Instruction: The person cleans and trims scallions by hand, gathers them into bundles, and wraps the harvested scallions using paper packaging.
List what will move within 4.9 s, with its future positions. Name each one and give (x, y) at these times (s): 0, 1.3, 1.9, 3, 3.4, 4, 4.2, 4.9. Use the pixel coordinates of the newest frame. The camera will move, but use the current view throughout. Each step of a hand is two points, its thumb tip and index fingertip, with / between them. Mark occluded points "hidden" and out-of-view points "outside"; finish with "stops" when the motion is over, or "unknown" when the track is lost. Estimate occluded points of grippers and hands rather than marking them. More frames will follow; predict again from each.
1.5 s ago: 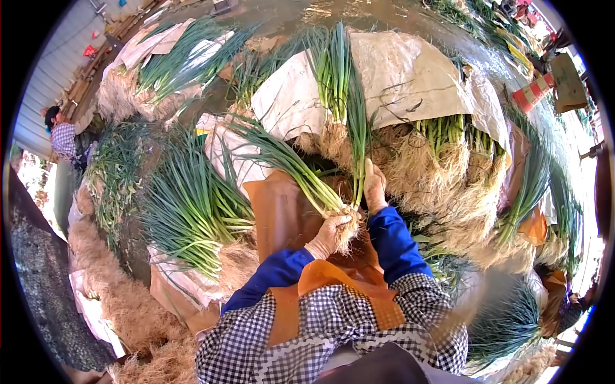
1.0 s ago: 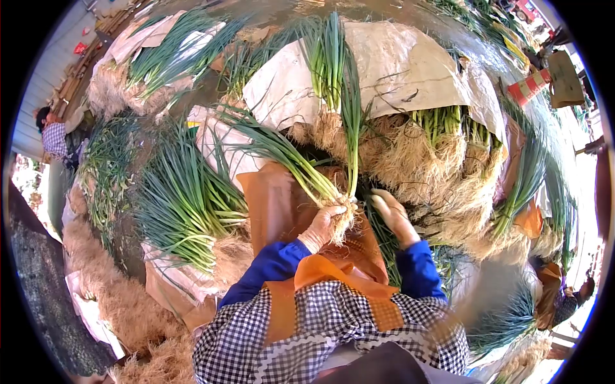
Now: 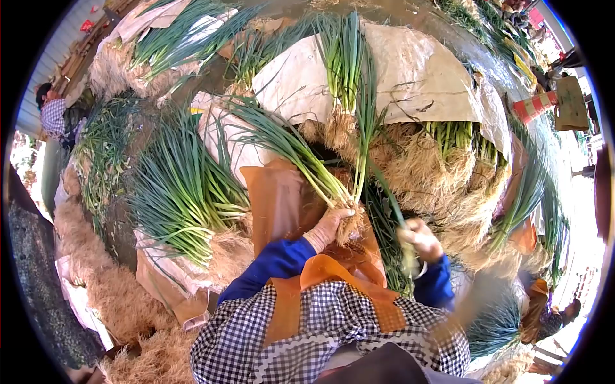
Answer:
left hand: (352, 213)/(358, 205) (352, 212)/(361, 205) (360, 212)/(360, 196) (359, 212)/(369, 203) (353, 208)/(362, 202) (361, 210)/(360, 195) (359, 211)/(358, 195) (349, 203)/(353, 192)
right hand: (403, 233)/(401, 241) (360, 157)/(368, 158) (351, 157)/(363, 156) (377, 151)/(371, 156) (381, 215)/(385, 210) (370, 140)/(377, 146) (386, 152)/(393, 159) (384, 261)/(388, 259)

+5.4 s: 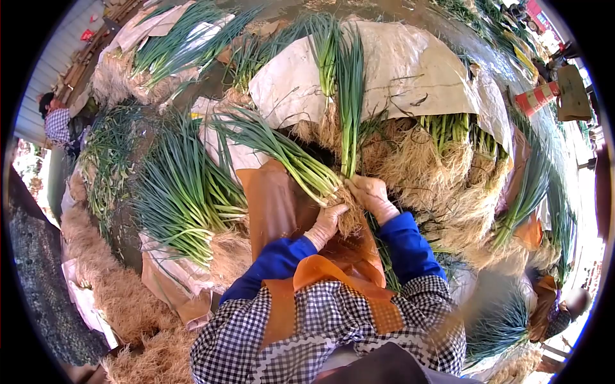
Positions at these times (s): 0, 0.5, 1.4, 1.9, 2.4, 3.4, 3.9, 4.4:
left hand: (345, 204)/(345, 190) (353, 207)/(351, 191) (335, 204)/(343, 194) (317, 197)/(330, 187) (319, 197)/(332, 195) (316, 196)/(325, 187) (320, 196)/(329, 183) (340, 210)/(340, 194)
right hand: (347, 186)/(356, 187) (361, 177)/(374, 182) (381, 194)/(381, 192) (353, 156)/(343, 157) (348, 155)/(342, 158) (372, 224)/(369, 214) (397, 229)/(391, 232) (336, 172)/(348, 173)

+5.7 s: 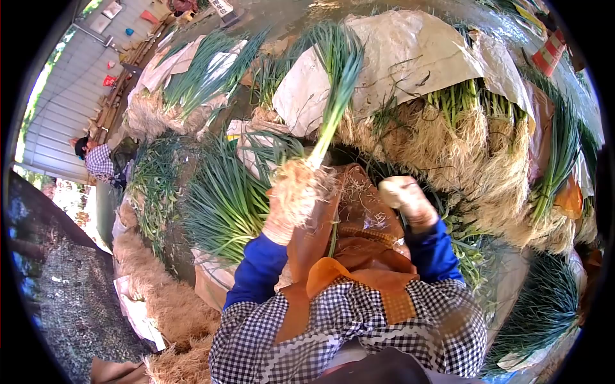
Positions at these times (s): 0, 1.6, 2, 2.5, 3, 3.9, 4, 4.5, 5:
large bunch of scallions: (307, 154) (322, 170) (326, 172) (312, 156) (312, 159) (224, 149) (210, 151) (142, 173) (188, 209)
left hand: (311, 182)/(307, 168) (323, 211)/(332, 201) (330, 204)/(338, 193) (297, 163)/(309, 153) (284, 167)/(299, 154) (127, 163)/(142, 146) (121, 162)/(137, 145) (85, 149)/(89, 134) (225, 226)/(224, 216)
right hand: (374, 183)/(382, 195) (350, 193)/(353, 192) (369, 217)/(369, 212) (360, 214)/(354, 227) (330, 189)/(324, 191) (315, 164)/(316, 161) (286, 138)/(289, 118) (321, 146)/(320, 136) (372, 160)/(372, 154)

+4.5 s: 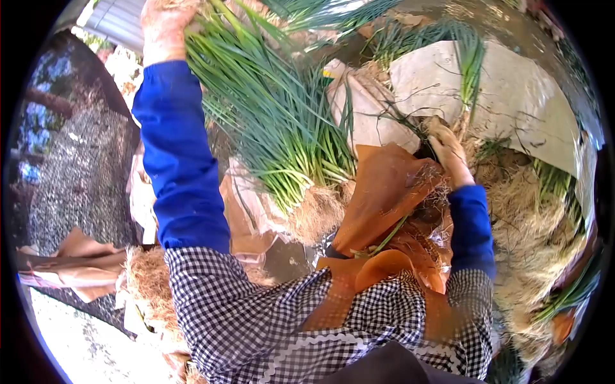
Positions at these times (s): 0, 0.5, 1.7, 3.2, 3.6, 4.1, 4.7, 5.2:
large bunch of scallions: (235, 58) (257, 121) (273, 152) hidden hidden hidden hidden hidden
small bunch of scallions: (469, 79) (469, 79) (469, 79) (478, 127) (472, 134) (465, 146) (459, 143) (453, 138)
single scallion with roots: hidden hidden hidden hidden (523, 139) (498, 132) stops
left hand: (177, 1)/outside (289, 158)/(293, 147) (297, 176)/(291, 163) (481, 188)/(482, 164) (470, 184)/(473, 175) (456, 190)/(460, 192) (435, 174)/(449, 182) (450, 191)/(454, 192)
right hand: (432, 139)/(435, 128) (466, 181)/(467, 175) (315, 159)/(317, 153) (490, 165)/(489, 164) (495, 164)/(500, 167) (477, 216)/(475, 225) (449, 203)/(450, 212) (466, 173)/(462, 175)

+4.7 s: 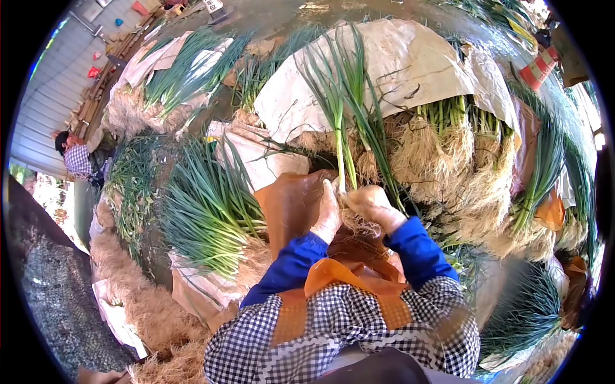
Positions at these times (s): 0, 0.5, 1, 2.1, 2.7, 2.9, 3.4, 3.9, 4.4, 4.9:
small bunch of scallions: (340, 139) (333, 137) (332, 145) (327, 149) (329, 153) (325, 155) stops
left hand: (326, 181)/(343, 179) (342, 188)/(347, 186) (352, 202)/(353, 195) (346, 204)/(348, 195) (337, 206)/(343, 202) (335, 206)/(338, 206) (330, 204)/(331, 196) (338, 207)/(334, 197) (340, 214)/(337, 198) (343, 213)/(340, 199)
right hand: (343, 200)/(351, 205) (349, 164)/(349, 167) (342, 159)/(350, 162) (363, 225)/(364, 228) (352, 150)/(339, 160) (350, 157)/(336, 163) (366, 219)/(372, 221) (339, 194)/(341, 185) (353, 204)/(361, 202) (355, 214)/(357, 200)

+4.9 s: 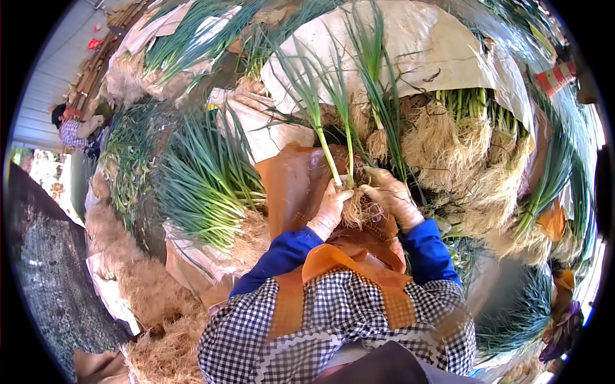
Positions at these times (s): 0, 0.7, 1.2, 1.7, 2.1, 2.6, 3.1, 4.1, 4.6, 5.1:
small bunch of scallions: (333, 132) (330, 134) (330, 135) (323, 133) (320, 124) (211, 93) (322, 146) stops
single scallion with roots: (373, 90) (373, 90) (373, 90) (373, 90) (373, 90) (373, 90) (352, 118) (334, 127) (333, 135) (325, 128)
left hand: (349, 192)/(346, 177) (354, 198)/(351, 180) (355, 196)/(352, 178) (346, 194)/(347, 173) (346, 200)/(354, 183) (205, 154)/(227, 150) (367, 184)/(366, 181) (349, 182)/(349, 178) (346, 190)/(346, 180) (343, 181)/(348, 181)
right hand: (363, 195)/(366, 180) (349, 186)/(351, 180) (361, 184)/(365, 176) (379, 221)/(385, 218) (316, 133)/(318, 124) (395, 185)/(402, 184) (357, 161)/(358, 163) (416, 228)/(420, 233) (354, 176)/(358, 185) (388, 163)/(389, 164)

